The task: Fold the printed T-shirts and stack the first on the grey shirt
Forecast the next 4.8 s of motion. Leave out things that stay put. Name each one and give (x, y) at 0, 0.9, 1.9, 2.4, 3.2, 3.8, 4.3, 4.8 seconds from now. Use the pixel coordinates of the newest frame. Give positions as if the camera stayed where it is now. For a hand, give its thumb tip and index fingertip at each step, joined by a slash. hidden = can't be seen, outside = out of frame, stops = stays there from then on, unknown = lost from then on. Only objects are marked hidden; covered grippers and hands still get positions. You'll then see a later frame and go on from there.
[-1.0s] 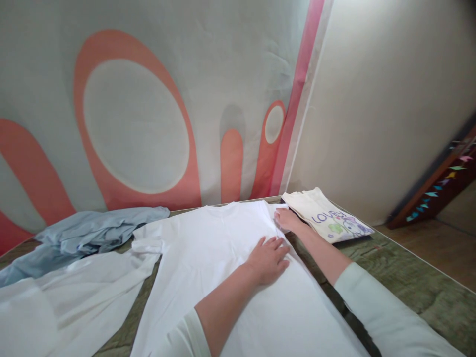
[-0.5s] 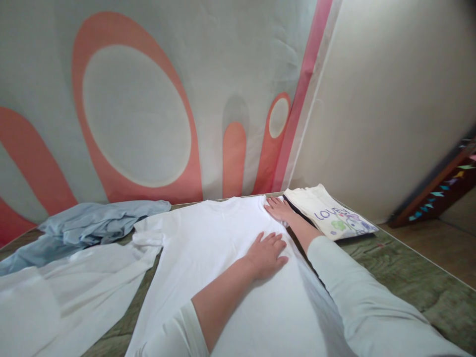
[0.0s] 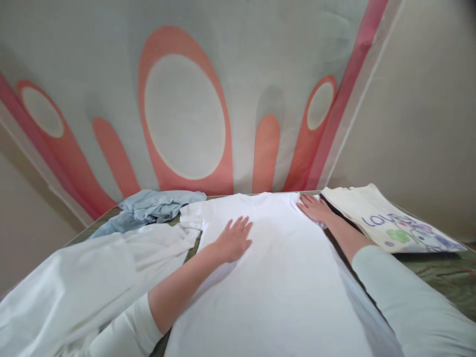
white short-sleeved T-shirt: (266, 256) (263, 252) (265, 255) (259, 250) (262, 248) (261, 251) (259, 264) (263, 253)
crumpled light blue garment: (149, 208) (133, 213) (96, 238) stops
crumpled white garment: (100, 278) (37, 308) (93, 279) stops
left hand: (249, 241)/(253, 224) (163, 216)/(166, 202) (177, 223)/(169, 229) (191, 216)/(192, 215) (196, 216)/(187, 211) (186, 222)/(183, 215) (193, 220)/(194, 210) (237, 239)/(235, 223)

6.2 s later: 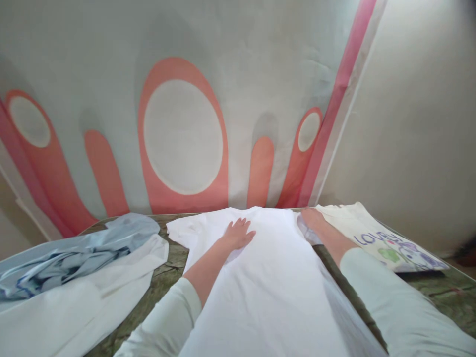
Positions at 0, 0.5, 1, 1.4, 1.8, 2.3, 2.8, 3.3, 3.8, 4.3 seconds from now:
white short-sleeved T-shirt: (262, 270) (261, 268) (266, 272) (262, 276) (265, 285) (256, 287) (257, 282) (258, 254) (260, 254) (261, 257)
left hand: (254, 234)/(250, 224) (262, 232)/(250, 219) (260, 226)/(250, 215) (253, 230)/(248, 223) (248, 265)/(247, 247) (214, 294)/(215, 270) (231, 299)/(230, 269) (237, 257)/(235, 240) (237, 285)/(239, 263) outside/(279, 343)
right hand: (303, 216)/(304, 217) (290, 213)/(289, 212) (279, 222)/(281, 214) (288, 245)/(286, 231) (278, 260)/(274, 242) (284, 274)/(276, 252) (285, 281)/(276, 256) (277, 244)/(272, 231) (276, 351)/(256, 307) outside/(268, 305)

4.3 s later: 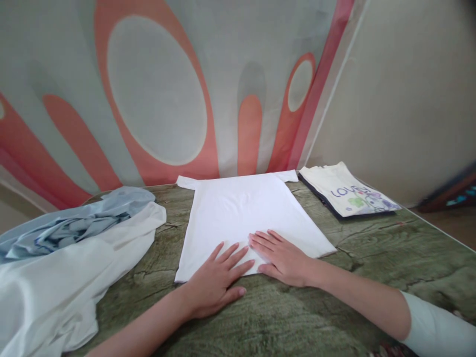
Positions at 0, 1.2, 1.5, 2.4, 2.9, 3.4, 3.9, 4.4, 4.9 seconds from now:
white short-sleeved T-shirt: (244, 210) (246, 210) (242, 212) (244, 213) (245, 222) (247, 226) (247, 226) (250, 224) (251, 234)
left hand: (248, 294)/(257, 264) (201, 298)/(201, 260) (183, 275)/(189, 257) (178, 279)/(182, 253) (172, 308)/(190, 268) (195, 282)/(201, 254) (192, 297)/(197, 262) (217, 234)/(212, 219) (214, 260)/(210, 238)
right hand: (261, 271)/(250, 243) (305, 253)/(303, 230) (302, 256)/(295, 235) (321, 240)/(321, 234) (338, 263)/(344, 258) (310, 237)/(307, 218) (304, 248)/(302, 225) (278, 230)/(278, 212) (288, 256)/(284, 230)

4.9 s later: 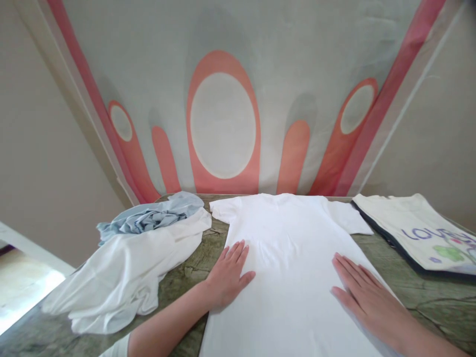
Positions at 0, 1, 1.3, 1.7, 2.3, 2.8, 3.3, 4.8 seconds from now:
white short-sleeved T-shirt: (292, 256) (281, 252) stops
left hand: (254, 273)/(250, 249) (255, 236)/(249, 222) (259, 225)/(253, 213) (257, 226)/(251, 213) (255, 225)/(250, 213) (255, 226)/(250, 214) (254, 225)/(249, 214) (220, 207)/(216, 209)
right hand: (337, 295)/(332, 262) (316, 228)/(320, 217) (312, 219)/(315, 210) (326, 218)/(337, 211) (325, 207)/(330, 203) (329, 207)/(336, 203) (250, 212)/(243, 208) unknown

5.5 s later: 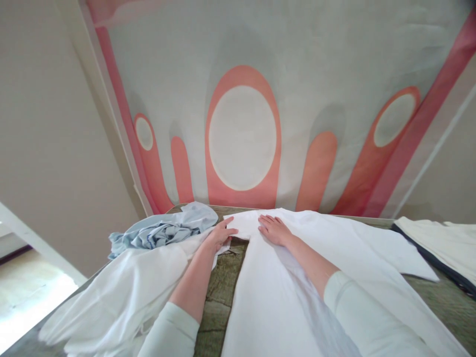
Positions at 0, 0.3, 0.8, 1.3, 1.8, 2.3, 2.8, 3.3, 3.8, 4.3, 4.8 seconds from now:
white short-sleeved T-shirt: (311, 276) (310, 275) (298, 272) (298, 272) (293, 270) (290, 269) (298, 271) (296, 271) (296, 270) (305, 272) (308, 271)
left hand: (238, 232)/(234, 218) (233, 229)/(228, 218) (260, 239)/(257, 227) (261, 240)/(256, 228) unknown
right hand: (260, 228)/(259, 219) (260, 227)/(261, 218) (255, 222)/(254, 214) (279, 225)/(280, 215) (305, 226)/(307, 216) (311, 226)/(314, 216) (355, 228)/(361, 222) (369, 231)/(379, 226) (359, 238)/(359, 230) (391, 250)/(376, 243) (418, 266)/(408, 268)

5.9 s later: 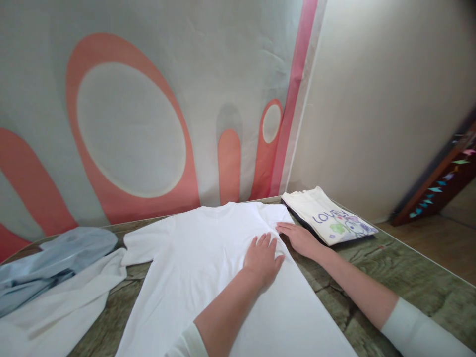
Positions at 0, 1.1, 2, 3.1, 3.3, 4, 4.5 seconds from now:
white short-sleeved T-shirt: (222, 272) (224, 272) (229, 279) (234, 287) (226, 288) (219, 281) (223, 271)
left hand: (283, 254)/(276, 238) (270, 249)/(260, 234) (187, 254)/(183, 240) (222, 294)/(223, 267) (221, 296)/(220, 268) (175, 302)/(178, 277) (238, 236)/(232, 224)
right hand: (290, 234)/(276, 228) (273, 252)/(267, 235) (274, 254)/(268, 236) (265, 275)/(265, 251) (248, 288)/(248, 258) (260, 283)/(258, 255) (259, 282)/(257, 256)

